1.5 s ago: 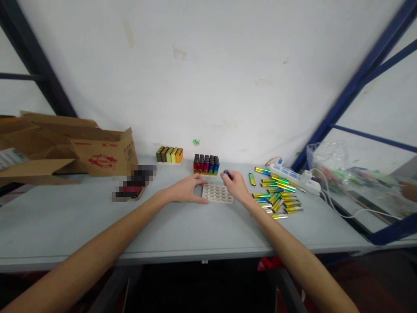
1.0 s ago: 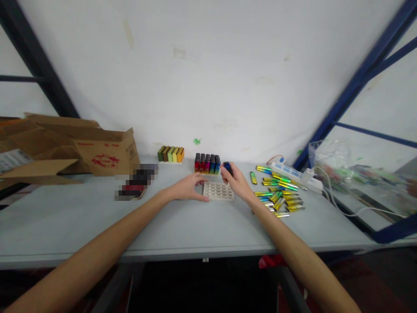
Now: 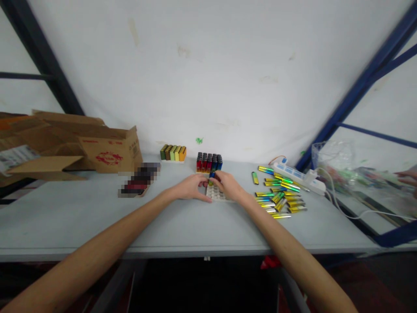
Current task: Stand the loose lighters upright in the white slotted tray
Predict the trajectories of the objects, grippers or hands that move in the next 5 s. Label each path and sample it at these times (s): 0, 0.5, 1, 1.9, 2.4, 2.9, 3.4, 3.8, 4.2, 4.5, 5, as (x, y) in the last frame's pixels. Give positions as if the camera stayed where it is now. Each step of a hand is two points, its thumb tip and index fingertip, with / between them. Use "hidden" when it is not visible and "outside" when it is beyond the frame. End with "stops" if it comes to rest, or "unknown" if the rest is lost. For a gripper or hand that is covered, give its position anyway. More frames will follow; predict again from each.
blue and gold lighter: (263, 195) (263, 195) (263, 195) (252, 179) (226, 162) (222, 173) (223, 176) (218, 174) (211, 175) stops
right hand: (211, 179)/(214, 182) (225, 173)/(224, 170) (264, 190)/(262, 189) (255, 182)/(253, 179) (227, 157)/(225, 157) (221, 163)/(220, 177) (222, 170)/(224, 181) (220, 166)/(213, 168) (212, 175)/(213, 172) (210, 177)/(210, 175) (206, 178)/(210, 179)

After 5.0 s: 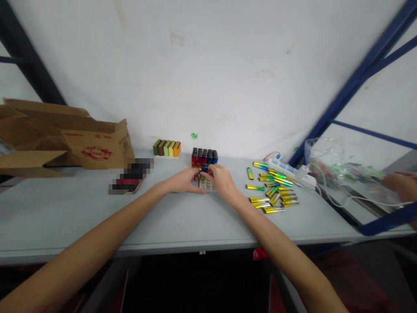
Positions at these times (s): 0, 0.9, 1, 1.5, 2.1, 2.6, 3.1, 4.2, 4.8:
white slotted tray: (208, 185) (215, 182) (216, 182) (215, 183) (213, 183) (210, 184) (212, 183) (210, 185) (209, 185)
blue and gold lighter: (272, 185) (272, 185) (274, 183) (278, 171) (214, 171) (217, 178) (218, 174) (202, 176) (203, 174)
right hand: (201, 174)/(206, 175) (281, 184)/(277, 183) (277, 185)/(273, 183) (276, 163)/(274, 162) (213, 162)/(209, 173) (215, 172)/(218, 182) (218, 163)/(211, 172) (206, 174)/(205, 171) (203, 177)/(207, 177)

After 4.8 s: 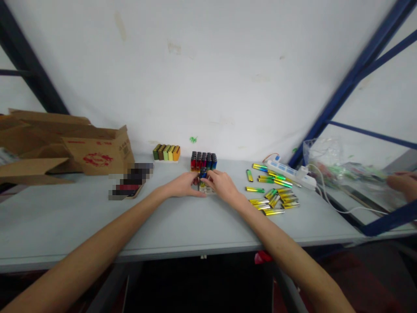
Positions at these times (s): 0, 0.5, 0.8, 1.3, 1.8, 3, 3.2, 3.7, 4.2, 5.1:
blue and gold lighter: (260, 167) (260, 167) (260, 167) (252, 158) (225, 164) (219, 181) (218, 177) (210, 181) (204, 182) (202, 183)
right hand: (202, 180)/(206, 180) (259, 166)/(257, 166) (262, 171)/(261, 169) (253, 158)/(253, 160) (226, 161)/(225, 161) (219, 175)/(221, 186) (219, 168)/(213, 177) (211, 177)/(210, 176) (204, 181)/(213, 182) (239, 170)/(242, 174)

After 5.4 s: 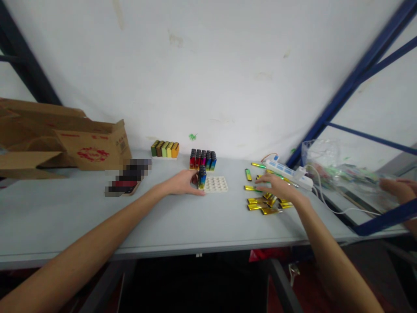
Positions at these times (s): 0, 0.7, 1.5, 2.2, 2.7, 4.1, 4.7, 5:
green and gold lighter: (253, 189) (242, 172) (223, 175) (230, 173) hidden (202, 182) stops
right hand: (257, 188)/(255, 186) (246, 167)/(244, 164) (221, 167)/(216, 172) (222, 170)/(228, 181) unknown

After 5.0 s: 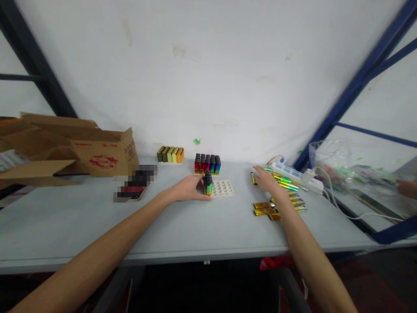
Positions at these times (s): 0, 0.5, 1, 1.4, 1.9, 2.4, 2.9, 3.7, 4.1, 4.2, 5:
green and gold lighter: (253, 178) (253, 178) (241, 176) (234, 172) (234, 178) (230, 171) (217, 181) (212, 178) stops
right hand: (254, 174)/(251, 168) (262, 172)/(259, 170) (239, 179)/(240, 181) (229, 169)/(232, 181) (226, 176)/(233, 185) (226, 173)/(224, 171) (216, 180)/(216, 177) (246, 167)/(244, 168) (291, 172)/(286, 172) (293, 184)/(289, 182) (287, 192)/(284, 189)

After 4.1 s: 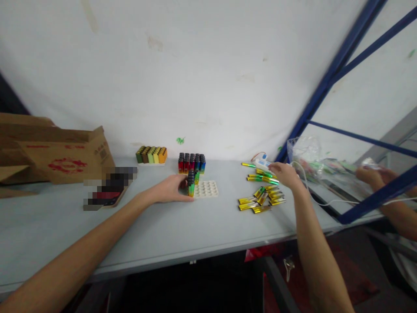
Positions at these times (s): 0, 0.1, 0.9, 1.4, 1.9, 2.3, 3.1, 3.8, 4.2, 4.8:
green and gold lighter: (270, 181) (270, 181) (270, 183) (269, 180) (250, 169) (217, 170) (214, 178) (209, 173) (202, 181) (204, 178)
left hand: (194, 200)/(190, 186) (194, 199)/(191, 186) (190, 201)/(192, 187) (190, 201)/(192, 185) (191, 201)/(193, 185) (191, 201)/(193, 185) (191, 201)/(193, 185) (191, 202)/(194, 185) (198, 202)/(194, 188) (204, 203)/(195, 189)
right hand: (272, 168)/(268, 168) (274, 179)/(270, 178) (270, 186)/(266, 184) (269, 182)/(269, 182) (251, 171)/(248, 171) (215, 167)/(216, 169) (213, 171)/(216, 182) (204, 175)/(203, 173) (201, 177)/(206, 178) (201, 180)/(207, 181)

